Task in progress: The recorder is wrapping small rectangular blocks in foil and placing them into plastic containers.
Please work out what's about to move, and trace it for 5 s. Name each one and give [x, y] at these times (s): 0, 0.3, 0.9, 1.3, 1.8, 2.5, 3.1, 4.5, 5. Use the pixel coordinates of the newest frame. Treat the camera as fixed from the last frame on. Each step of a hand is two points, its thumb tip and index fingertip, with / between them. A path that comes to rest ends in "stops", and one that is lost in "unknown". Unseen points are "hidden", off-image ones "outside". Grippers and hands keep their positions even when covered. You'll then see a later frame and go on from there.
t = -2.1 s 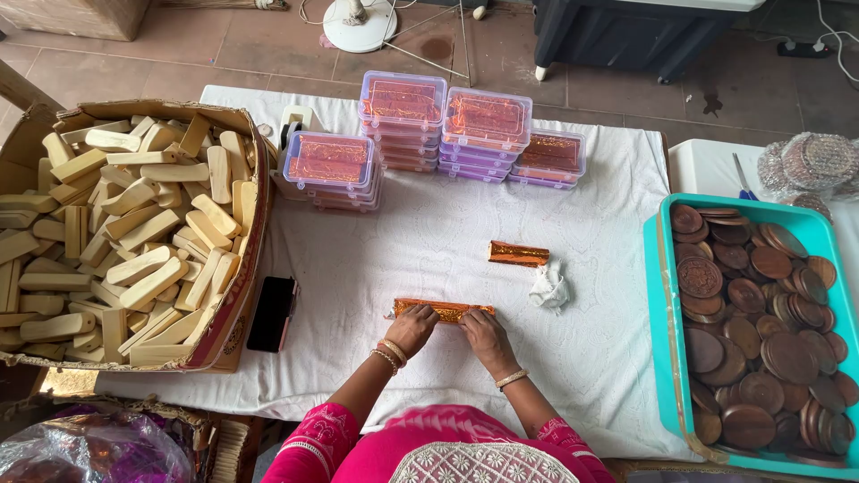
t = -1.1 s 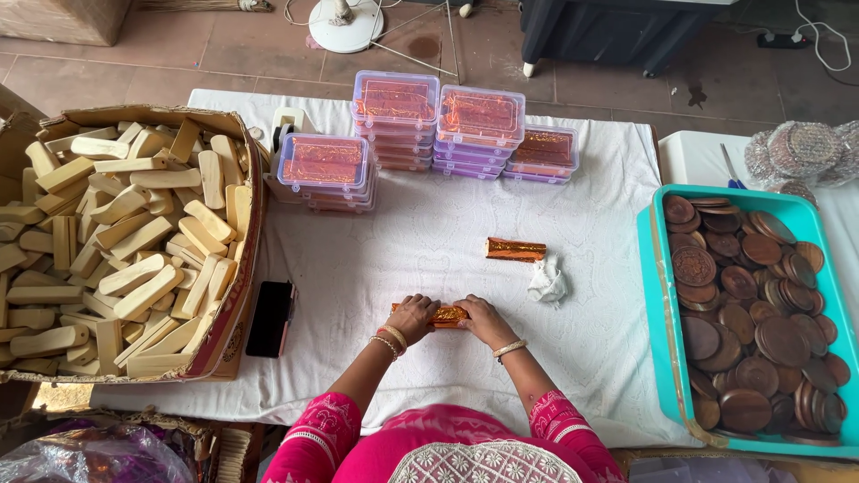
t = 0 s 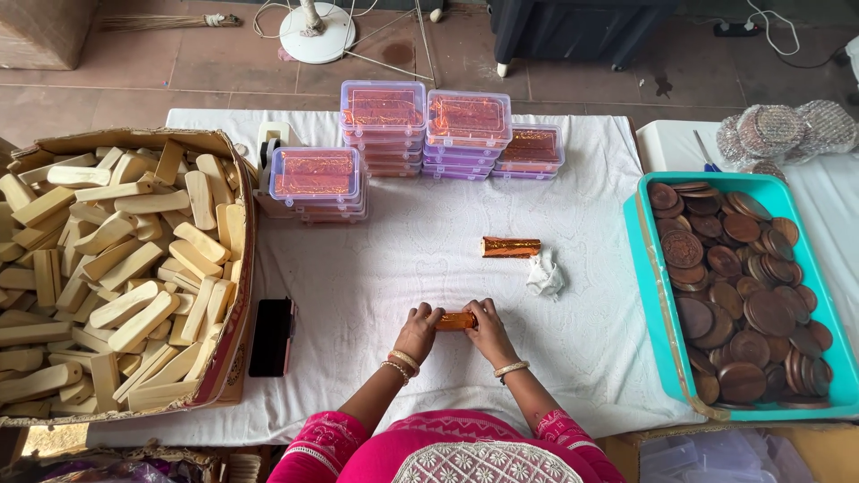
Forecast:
orange foil-wrapped bundle: [454, 321] [450, 315] [447, 318] [452, 283] [450, 270] stops
left hand: [430, 330]/[442, 311] [439, 315]/[433, 309] [435, 322]/[423, 308] [436, 284]/[429, 273] [437, 264]/[430, 256] [464, 285]/[450, 248] [453, 303]/[441, 268] [409, 345]/[417, 331] [411, 343]/[418, 335]
right hand: [467, 330]/[466, 311] [460, 314]/[467, 312] [464, 319]/[473, 306] [474, 277]/[483, 272] [473, 264]/[477, 263] [469, 261]/[473, 260] [617, 345]/[620, 341] [655, 437]/[703, 450] [685, 460]/[728, 473]

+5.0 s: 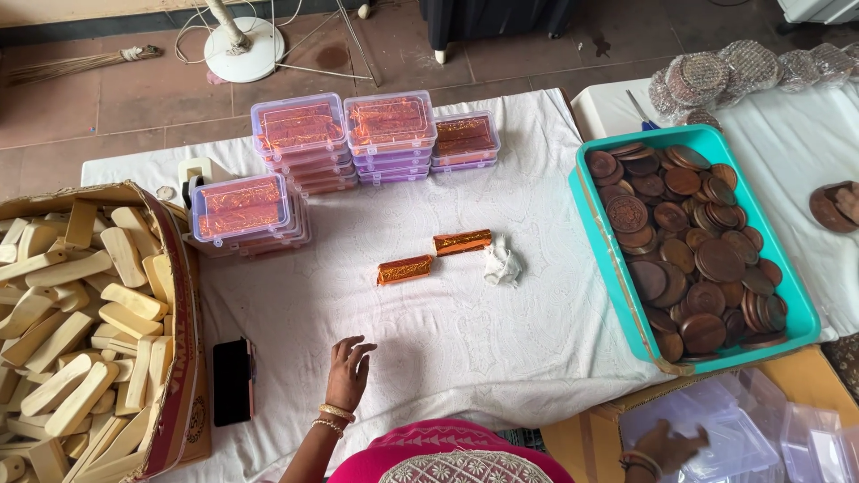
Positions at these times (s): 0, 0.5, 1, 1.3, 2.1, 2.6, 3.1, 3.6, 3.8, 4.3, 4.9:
crumpled white cloth: [501, 262] [501, 262] [499, 267] [502, 283] [489, 330] [440, 295] [472, 289] [462, 317] [470, 301] [463, 308] [427, 303]
clear lilac hinged plastic container: hidden [596, 366] [428, 331] [422, 328] [425, 330] [417, 322] [426, 332] [419, 334] [426, 335] [423, 330] [418, 343]
left hand: [367, 357]/[374, 346] [448, 359]/[452, 338] [411, 337]/[406, 312] [406, 377]/[408, 363] [374, 473]/[372, 472] [430, 370]/[394, 318] [399, 345]/[410, 339] [380, 341]/[409, 340] [413, 370]/[408, 330] [414, 378]/[408, 329] [371, 317]/[398, 322]
right hand: [654, 422]/[694, 428] [603, 378]/[645, 377] [485, 282]/[501, 259] [502, 303]/[500, 292] [501, 351]/[496, 337] [443, 317]/[433, 289] [477, 299]/[474, 284] [457, 330]/[457, 320] [471, 316]/[467, 307] [460, 331]/[457, 322] [425, 321]/[427, 296]

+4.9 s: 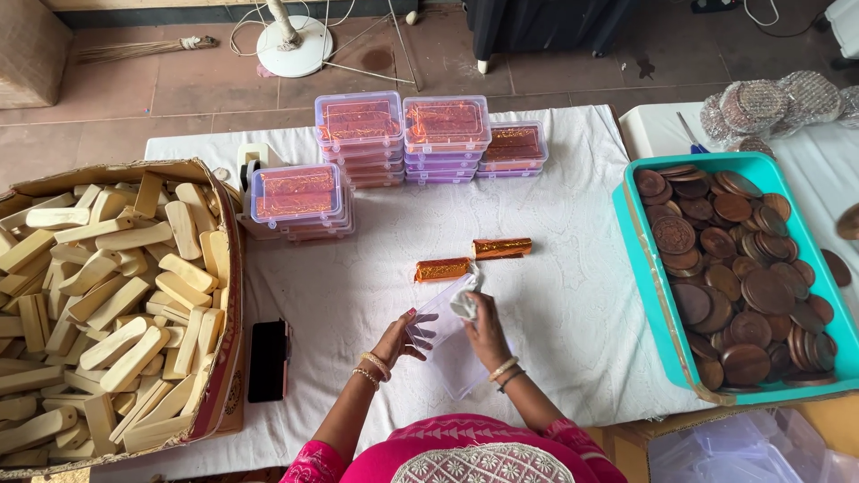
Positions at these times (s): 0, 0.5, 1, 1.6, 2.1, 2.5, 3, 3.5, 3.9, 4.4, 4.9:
orange foil-wrapped bundle: [442, 270] [442, 270] [442, 270] [442, 270] [442, 270] [448, 263] [450, 263] [410, 257] [462, 319] [464, 306] [464, 299]
crumpled white cloth: [466, 301] [482, 338] [478, 360] [579, 319] stops
clear lilac hinged plastic container: [452, 339] [460, 342] [465, 347] [464, 336] [466, 333] [466, 334] [464, 330] [467, 310] [458, 294] [462, 281] [462, 281]
left hand: [411, 309]/[434, 318] [412, 311]/[436, 322] [444, 341]/[448, 327] [436, 341]/[441, 320] [436, 281]/[448, 306] [447, 284]/[438, 248] [445, 282]/[442, 260] [395, 288]/[388, 264] [440, 355]/[440, 328] [447, 341]/[448, 316] [456, 329]/[456, 308]
right hand: [461, 318]/[466, 294] [485, 356]/[479, 343] [479, 367]/[479, 369] [542, 349]/[545, 323] [492, 308]/[495, 292] [491, 314]/[487, 302] [488, 312]/[486, 301] [494, 293]/[494, 294] [488, 287]/[489, 287] [489, 332]/[481, 302] [485, 321]/[480, 306]

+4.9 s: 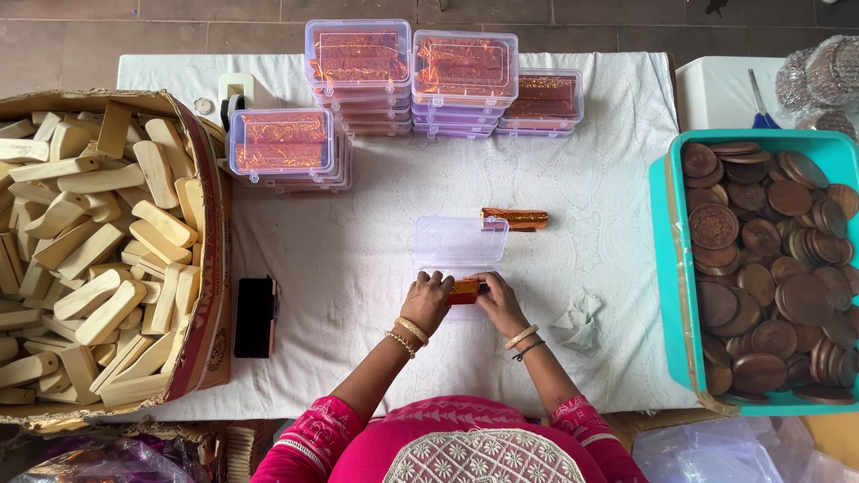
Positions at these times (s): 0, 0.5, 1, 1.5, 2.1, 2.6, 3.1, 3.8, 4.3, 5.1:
orange foil-wrapped bundle: [459, 291] [461, 279] [452, 275] [452, 272] [416, 246] stops
orange and silver foil wrapper: [514, 220] [514, 220] [514, 220] [514, 220] [509, 218] [496, 253] [502, 263] [499, 254] [503, 243] [514, 245]
clear lilac hinged plastic container: [458, 266] [458, 266] [458, 266] [458, 266] [441, 250] [420, 222] stops
pale wooden block: hidden hidden hidden hidden hidden hidden hidden hidden [497, 253] [497, 281]
left hand: [447, 302]/[448, 280] [447, 291]/[450, 274] [436, 303]/[442, 290] [426, 294]/[441, 276] [441, 305]/[436, 291] [407, 287]/[417, 278] [472, 300]/[482, 288] [476, 295]/[487, 283] [468, 315]/[475, 307] [489, 293]/[474, 256]
right hand: [478, 295]/[475, 279] [469, 284]/[481, 268] [469, 279]/[479, 264] [467, 276]/[479, 265] [506, 231]/[518, 199] [501, 270]/[503, 255] [505, 280]/[514, 245] [504, 269]/[511, 237] [517, 244]/[527, 239] [520, 266]/[510, 269]

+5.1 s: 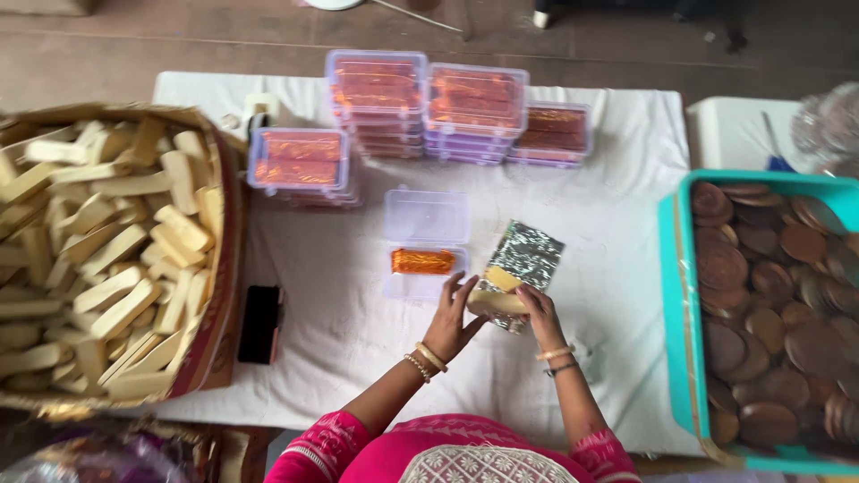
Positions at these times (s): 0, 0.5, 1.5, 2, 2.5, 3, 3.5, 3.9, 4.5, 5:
orange and silver foil wrapper: [519, 268] [519, 268] [531, 265] [528, 265] [524, 270] [513, 266] [514, 263] [510, 269] [507, 289] [509, 292]
crumpled white cloth: [584, 360] [584, 360] [584, 360] [584, 360] [584, 360] [584, 360] [584, 360] [584, 360] [584, 360] [562, 311]
pale wooden block: [497, 303] [290, 301] [189, 324] [183, 338] stops
pale wooden block: [503, 279] [505, 284] [520, 288] [523, 300] [513, 304] [497, 304] [497, 297] [497, 305] [507, 330] [506, 332]
pale wooden block: [123, 309] [123, 309] [123, 309] [127, 311] [158, 290] [118, 294] [416, 305] [503, 282] [512, 303] [510, 311]
left hand: [487, 315]/[475, 277] [287, 315]/[280, 303] [175, 333]/[169, 331] [126, 304]/[105, 290] [197, 273]/[184, 263] [124, 311]/[90, 314] [410, 309]/[404, 298] [493, 286]/[492, 271] [502, 310]/[501, 296] [489, 318]/[495, 298]
right hand: [522, 290]/[513, 292] [515, 305]/[512, 299] [520, 296]/[524, 278] [521, 304]/[522, 287] [515, 311]/[515, 293] [502, 314]/[502, 294] [509, 313]/[507, 305] [509, 317]/[505, 302] [529, 338]/[527, 327] [546, 304]/[544, 289]

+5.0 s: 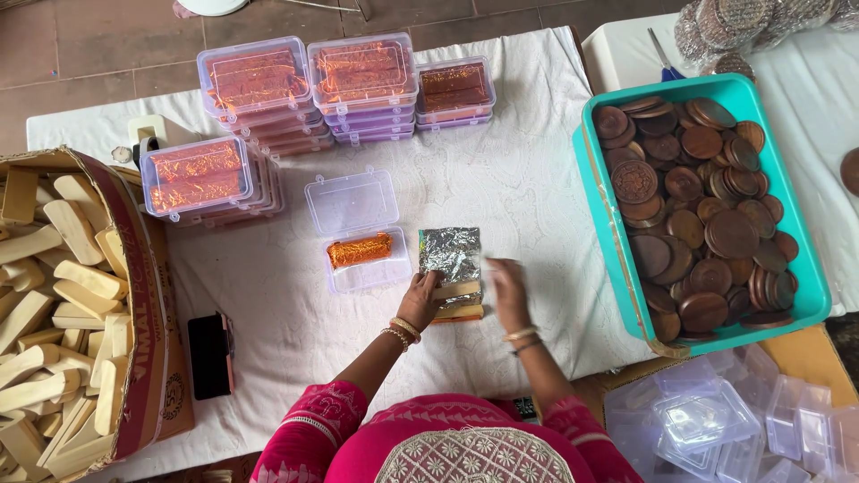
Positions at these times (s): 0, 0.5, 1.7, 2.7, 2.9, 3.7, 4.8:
crumpled white cloth: [494, 279] [497, 287] [514, 280] stops
right hand: [490, 275]/[484, 261] [494, 291]/[494, 279] [470, 328]/[467, 307] [469, 319]/[471, 296] [471, 323]/[468, 305] [463, 315]/[466, 281] [464, 305]/[466, 275]

